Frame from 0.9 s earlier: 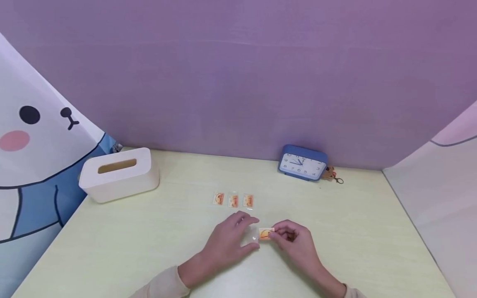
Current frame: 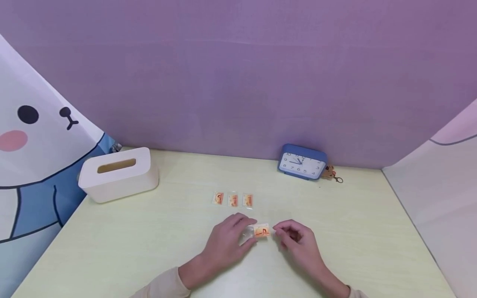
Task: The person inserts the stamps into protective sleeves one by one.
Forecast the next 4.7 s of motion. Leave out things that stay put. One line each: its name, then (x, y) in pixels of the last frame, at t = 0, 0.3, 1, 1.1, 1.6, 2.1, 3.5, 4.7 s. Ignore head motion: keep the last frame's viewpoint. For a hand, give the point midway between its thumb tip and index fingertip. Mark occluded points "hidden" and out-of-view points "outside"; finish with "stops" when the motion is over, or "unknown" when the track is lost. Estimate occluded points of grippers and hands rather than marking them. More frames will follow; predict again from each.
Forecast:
orange stamp: (261, 231) (262, 233) (262, 233) (262, 233) (259, 236) (257, 235) (263, 240) (261, 209)
clear plastic sleeve: (256, 232) (257, 233) (256, 234) (255, 234) (256, 237) (256, 236) (263, 239) (261, 209)
left hand: (255, 232) (256, 233) (258, 234) (258, 234) (262, 236) (261, 235) (259, 237) (249, 249)
right hand: (273, 231) (273, 233) (272, 235) (271, 235) (269, 237) (269, 235) (267, 233) (263, 202)

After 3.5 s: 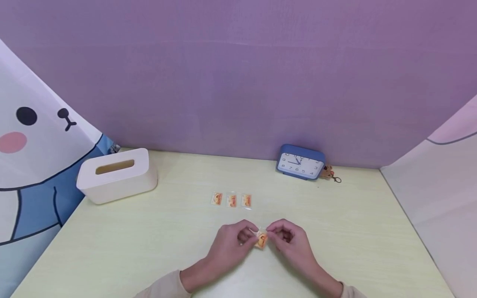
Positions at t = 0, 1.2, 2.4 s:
orange stamp: (262, 240) (260, 210) (263, 205)
clear plastic sleeve: (262, 239) (260, 209) (263, 204)
left hand: (258, 237) (248, 249) (248, 250)
right hand: (266, 233) (262, 202) (263, 196)

